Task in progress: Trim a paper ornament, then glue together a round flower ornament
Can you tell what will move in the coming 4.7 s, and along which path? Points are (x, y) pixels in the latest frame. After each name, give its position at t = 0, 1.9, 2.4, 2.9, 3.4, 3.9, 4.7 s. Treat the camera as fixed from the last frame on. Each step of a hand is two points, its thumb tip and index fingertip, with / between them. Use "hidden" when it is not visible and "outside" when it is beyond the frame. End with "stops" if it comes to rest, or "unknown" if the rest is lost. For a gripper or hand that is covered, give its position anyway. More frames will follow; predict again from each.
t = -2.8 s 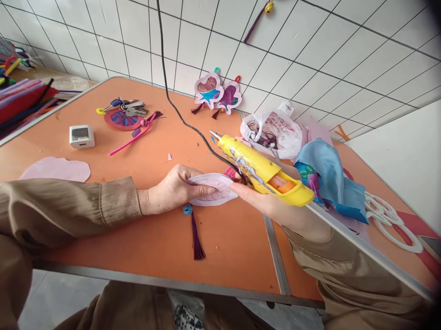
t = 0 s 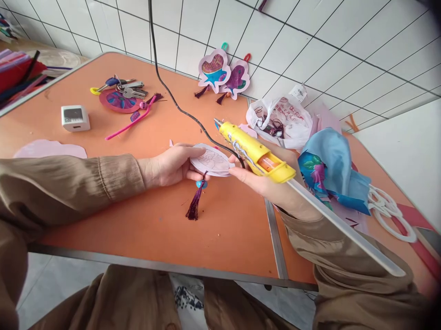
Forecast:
round pink paper flower ornament with tassel: (212, 161) (213, 161) (220, 180) (224, 147) (222, 147) (221, 154) (221, 151)
yellow hot glue gun: (254, 153) (338, 123) (264, 158) (290, 142) (301, 142) (296, 142) (285, 145)
left hand: (205, 152)/(216, 157) (217, 160)/(213, 148) (219, 176)/(217, 174) (215, 149)/(207, 157) (212, 148)/(210, 152) (211, 151)/(210, 153) (213, 151)/(209, 155)
right hand: (229, 168)/(231, 156) (277, 145)/(291, 135) (241, 165)/(250, 164) (248, 158)/(254, 145) (252, 163)/(267, 154) (255, 160)/(262, 161) (253, 158)/(261, 162)

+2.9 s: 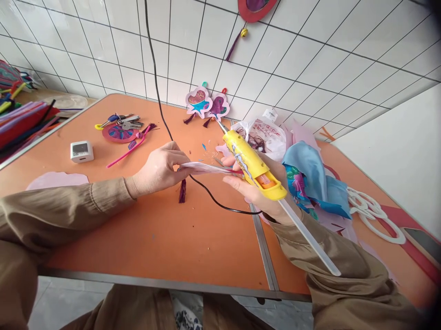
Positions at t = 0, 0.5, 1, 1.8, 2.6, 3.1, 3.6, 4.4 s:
round pink paper flower ornament with tassel: (205, 169) (203, 169) (203, 175) (202, 173) (202, 180) (202, 181) (202, 187) (206, 184)
yellow hot glue gun: (252, 163) (256, 164) (254, 164) (248, 166) (240, 175) hidden hidden (240, 174)
left hand: (199, 171)/(193, 178) (197, 170)/(196, 173) (196, 172)/(197, 174) (197, 173)/(195, 176) (206, 179)/(200, 180) (204, 180)/(201, 181) (201, 192)/(207, 185) (209, 193)/(210, 189)
right hand: (224, 177)/(226, 167) (225, 182)/(235, 174) (227, 179)/(232, 180) (226, 178)/(233, 181) (218, 196)/(226, 187) unknown

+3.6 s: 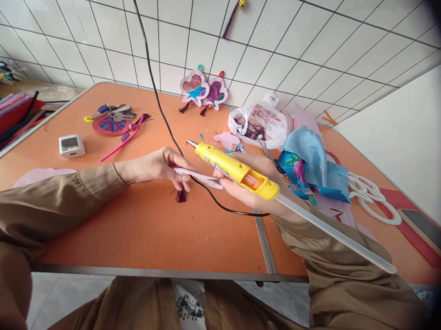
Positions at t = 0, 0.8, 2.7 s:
round pink paper flower ornament with tassel: (198, 178) (203, 175) (197, 155)
yellow hot glue gun: hidden (238, 163) (251, 178)
left hand: (197, 183)/(204, 176) (206, 183)/(207, 180) (194, 153)/(197, 159)

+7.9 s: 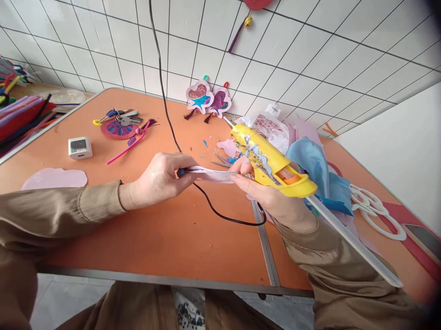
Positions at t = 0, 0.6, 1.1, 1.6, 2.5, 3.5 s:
round pink paper flower ornament with tassel: (212, 175) (200, 178) (198, 184) (195, 191) (196, 189) (197, 180)
yellow hot glue gun: (270, 160) (279, 169) (324, 146) (281, 197) (266, 220) (258, 221)
left hand: (196, 172)/(196, 177) (179, 170)/(171, 178) unknown
right hand: (230, 174)/(243, 176) (236, 186)/(242, 184) (282, 159)/(272, 157) (254, 211)/(255, 202) (245, 212)/(265, 215) (257, 204)/(277, 229)

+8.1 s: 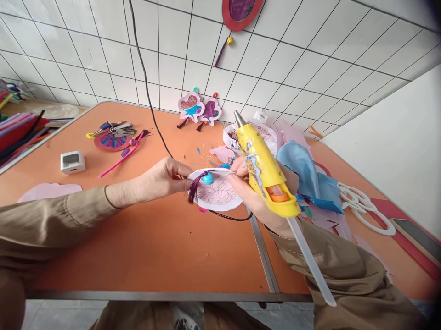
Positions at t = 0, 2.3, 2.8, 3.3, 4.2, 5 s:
round pink paper flower ornament with tassel: (216, 191) (189, 189) (188, 186) (189, 187) stops
yellow hot glue gun: (265, 169) (257, 207) (252, 221) (247, 236) (247, 238) (247, 239)
left hand: (202, 186)/(195, 196) (196, 182)/(193, 183) (199, 177)/(195, 182) (200, 184)/(191, 180) (198, 186)/(189, 181) (199, 188)/(189, 183)
right hand: (229, 176)/(240, 180) (233, 213)/(242, 216) unknown

